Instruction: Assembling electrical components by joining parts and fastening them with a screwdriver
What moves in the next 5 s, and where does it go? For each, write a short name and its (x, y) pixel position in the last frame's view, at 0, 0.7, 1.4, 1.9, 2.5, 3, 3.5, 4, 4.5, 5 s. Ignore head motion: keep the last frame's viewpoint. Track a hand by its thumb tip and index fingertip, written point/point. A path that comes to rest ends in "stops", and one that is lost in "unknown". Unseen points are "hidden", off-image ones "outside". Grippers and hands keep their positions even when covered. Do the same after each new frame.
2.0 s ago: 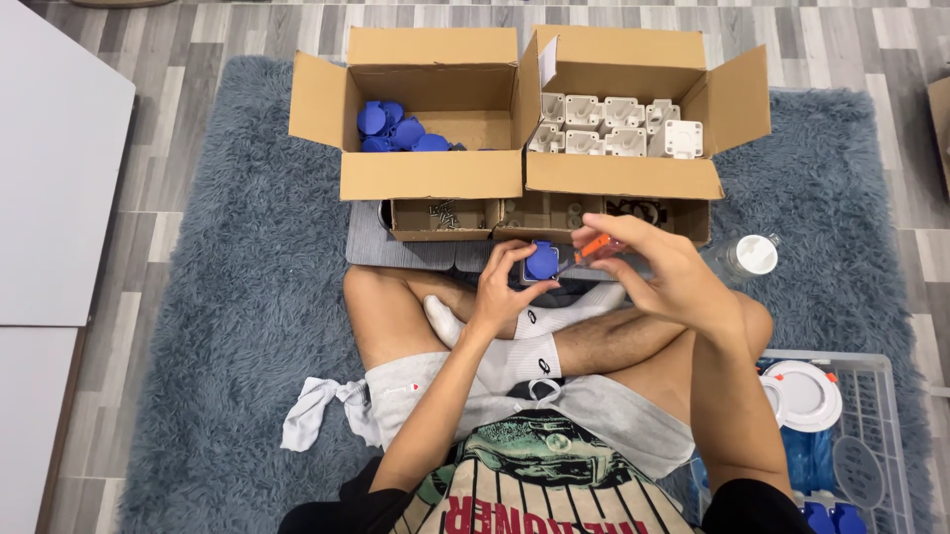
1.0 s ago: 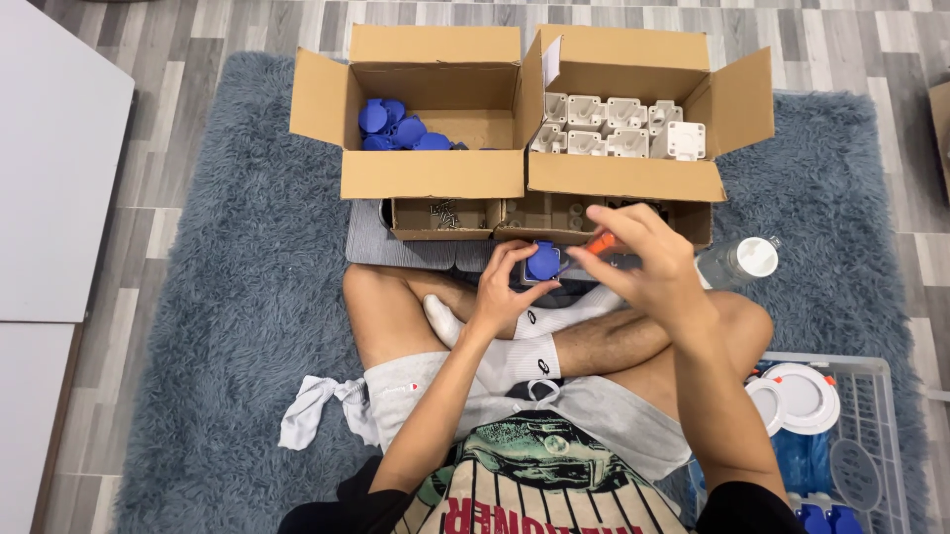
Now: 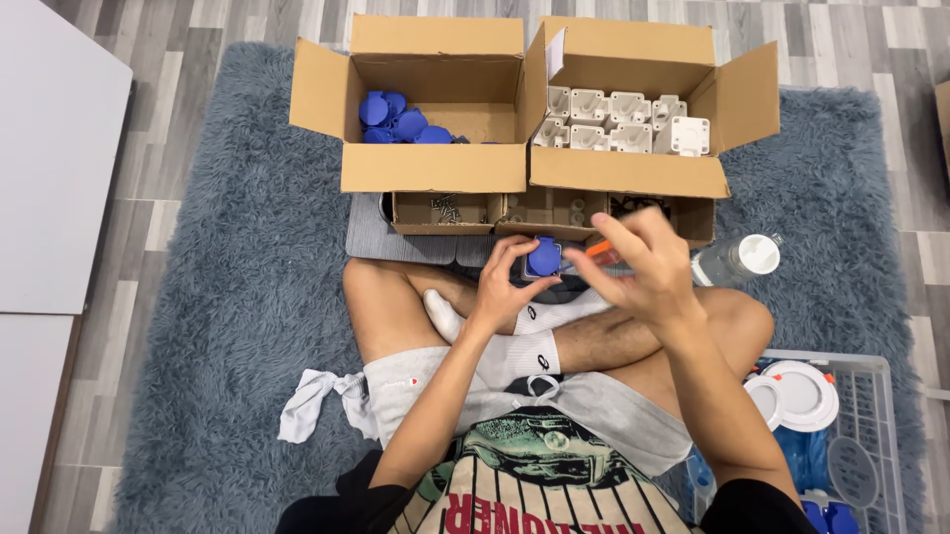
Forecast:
white socket box with blue cap: (543, 258) (544, 259) (544, 259) (542, 260) (541, 260) (533, 255) (525, 241) (522, 239) (527, 241) (542, 238)
orange-handled screwdriver: (592, 251) (596, 254) (600, 253) (593, 251) (589, 264) (603, 256) (519, 199) (508, 190) (510, 198) (567, 207)
left hand: (558, 280)/(538, 243) (558, 281)/(538, 244) (558, 281)/(538, 244) (557, 282)/(538, 245) (555, 287)/(537, 248) (553, 283)/(532, 245) (549, 272)/(533, 233) (547, 270)/(534, 238) (546, 274)/(530, 239) (453, 234)/(448, 212)
right hand: (574, 249)/(595, 213) (569, 244)/(589, 210) (584, 237)/(593, 207) (594, 264)/(588, 224) (606, 265)/(587, 246) (600, 258)/(642, 216) (525, 215)/(544, 191) (513, 204)/(526, 177) (510, 212)/(520, 183) (585, 218)/(626, 202)

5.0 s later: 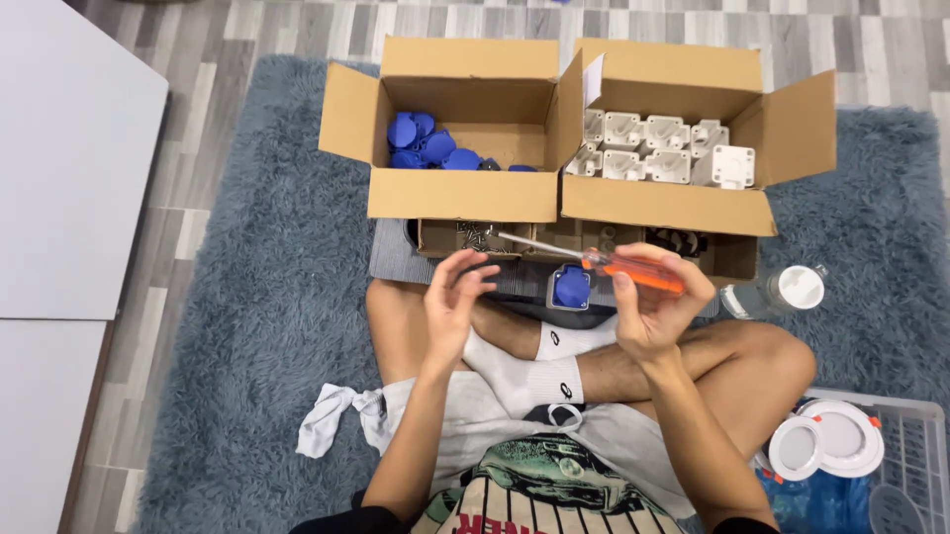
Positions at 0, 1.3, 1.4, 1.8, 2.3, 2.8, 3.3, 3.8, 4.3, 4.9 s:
orange-handled screwdriver: (601, 263) (673, 322) (671, 322) (657, 329) (656, 333) (660, 343) (675, 333) (683, 324) (691, 285) (664, 285)
small metal screw: hidden hidden hidden (537, 308) (539, 319) (553, 340) hidden hidden hidden hidden
left hand: (476, 275)/(471, 250) (480, 230)/(486, 233) (500, 259)/(502, 261) (530, 318)/(531, 317) (531, 322)/(538, 324) (540, 348)/(550, 341) (525, 307)/(576, 279) (565, 309)/(578, 272) (574, 295)/(572, 261) (575, 297)/(572, 264)
right hand: (619, 274)/(666, 263) (723, 336)/(757, 325) (723, 337)/(757, 324) (707, 340)/(742, 324) (701, 344)/(742, 326) (682, 351)/(747, 313) (683, 333)/(752, 295) (700, 325)/(772, 290) (706, 286)/(784, 257) (671, 285)/(735, 250)

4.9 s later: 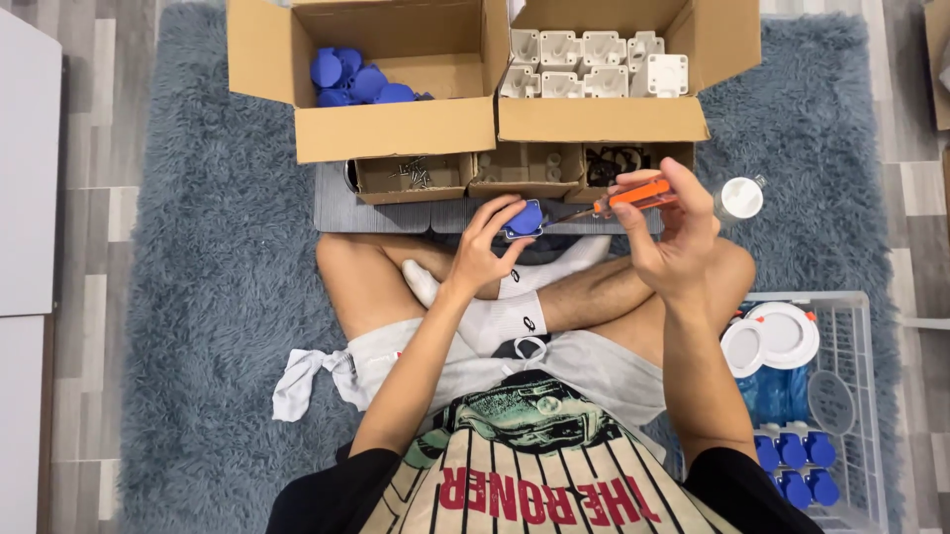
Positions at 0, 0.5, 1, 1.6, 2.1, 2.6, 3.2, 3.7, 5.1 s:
orange-handled screwdriver: (609, 203) (584, 203) (585, 207) (590, 200) (579, 199) (572, 207) (576, 202) (574, 197) (574, 206)
right hand: (617, 203)/(673, 155) (601, 208)/(618, 154) (559, 204)/(597, 146) (559, 184)/(592, 138) (576, 206)/(581, 151) (581, 217)/(560, 152) (548, 182)/(561, 151) (563, 204)/(560, 157) (573, 217)/(562, 164)

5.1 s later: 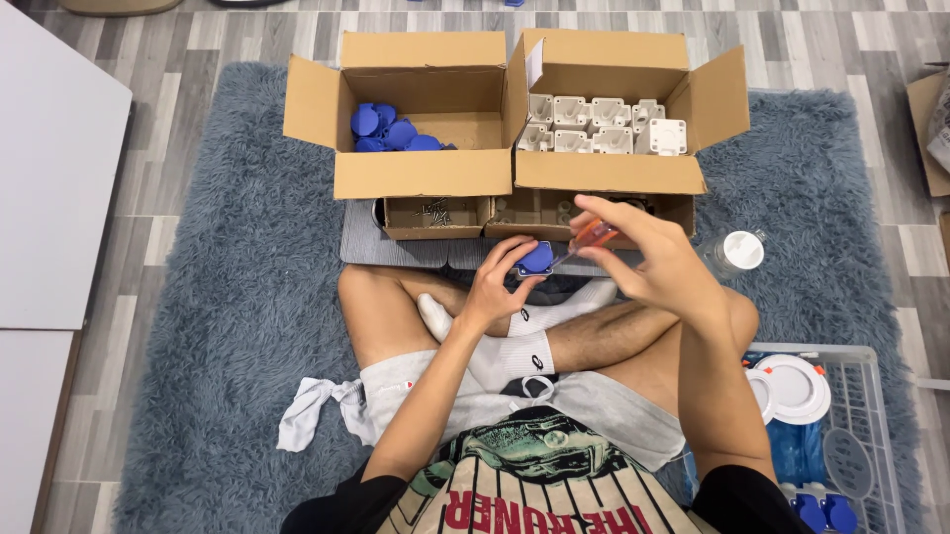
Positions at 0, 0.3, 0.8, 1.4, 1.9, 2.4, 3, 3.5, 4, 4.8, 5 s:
white socket box with blue cap: (536, 258) (535, 258) (536, 259) (534, 258) (531, 260) (527, 263) (531, 336) (529, 343) (529, 347) (525, 337) (523, 339)
orange-handled screwdriver: (586, 237) (586, 240) (584, 240) (590, 233) (620, 275) (577, 340) (570, 309) stops
left hand: (545, 275)/(537, 242) (545, 276)/(538, 243) (545, 275)/(538, 242) (545, 275)/(538, 241) (543, 275)/(535, 242) (536, 281)/(531, 246) (538, 366)/(533, 310) (527, 361)/(524, 314) (514, 348)/(522, 315) (529, 372)/(517, 308) (520, 352)/(519, 313)
right hand: (585, 248)/(576, 200) (566, 231)/(575, 191) (570, 246)/(577, 204) (583, 244)/(585, 199) (609, 274)/(640, 229) (573, 343)/(568, 319) (552, 329)/(531, 309) (529, 376)/(535, 321) (528, 370)/(539, 320) (538, 359)/(544, 313) (532, 363)/(541, 310)

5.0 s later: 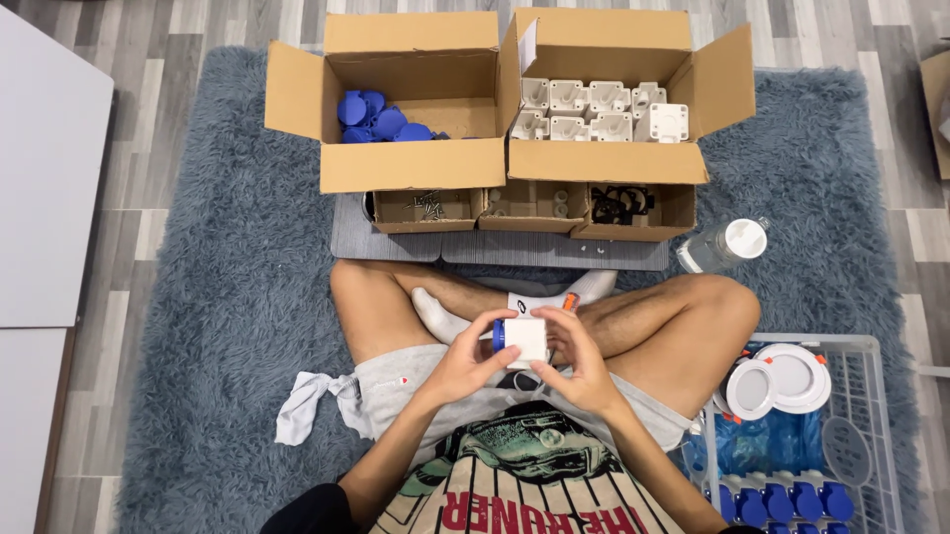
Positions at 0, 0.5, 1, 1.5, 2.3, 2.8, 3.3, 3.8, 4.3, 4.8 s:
white socket box with blue cap: (521, 340) (529, 334) (522, 340) (522, 339) (548, 356) (546, 363) (547, 362) (556, 366) (529, 379) (535, 361)
left hand: (518, 354)/(517, 313) (515, 343)/(518, 317) (522, 368)/(517, 315) (523, 365)/(516, 315) (481, 454)/(491, 415) unknown
right hand: (530, 364)/(539, 311) (538, 353)/(544, 308) (551, 334)/(534, 307) (549, 340)/(534, 310) (563, 355)/(551, 325) (560, 359)/(546, 331) (561, 362)/(549, 331) (551, 396)/(554, 326) (525, 404)/(531, 350) (537, 381)/(540, 336)

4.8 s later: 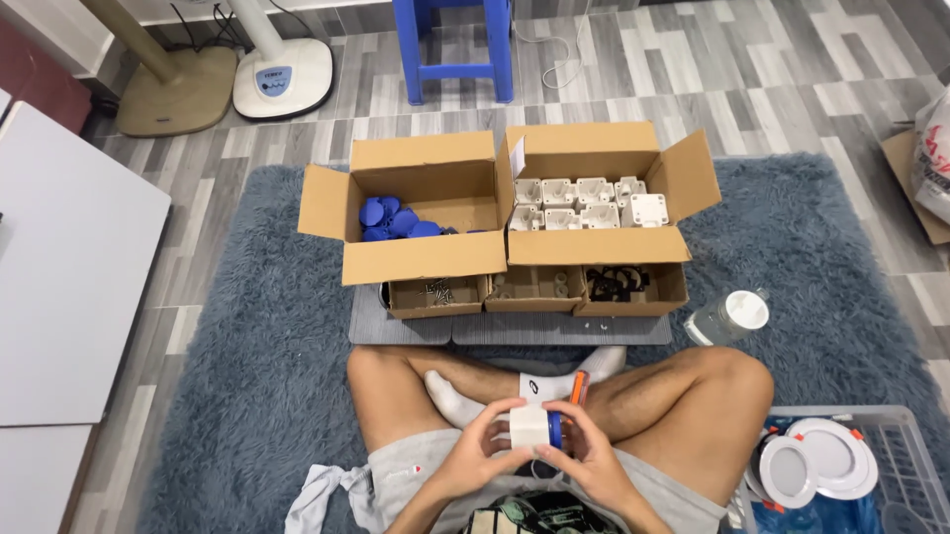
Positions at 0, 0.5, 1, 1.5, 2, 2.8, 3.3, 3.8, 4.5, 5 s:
white socket box with blue cap: (534, 429) (543, 428) (670, 432) outside outside outside outside stops
blue socket cap: (423, 230) (423, 230) (423, 230) (423, 230) (423, 230) (423, 230) (423, 230) (423, 230) (400, 225) (412, 228)
left hand: (526, 460)/(525, 403) (535, 460)/(538, 423) (523, 422)/(524, 387) (485, 378)/(479, 355) (471, 382)/(457, 360) (478, 378)/(459, 363) (487, 377)/(464, 367) (482, 372)/(471, 369) (482, 365)/(473, 362) (479, 365)/(470, 360)
right hand: (543, 455)/(543, 408) (567, 433)/(549, 404) (661, 459)/(681, 415) outside outside/(895, 521) outside/(881, 528) (780, 410)/(810, 410) (472, 266)/(461, 253) (390, 236)/(399, 219) (420, 246)/(422, 227)

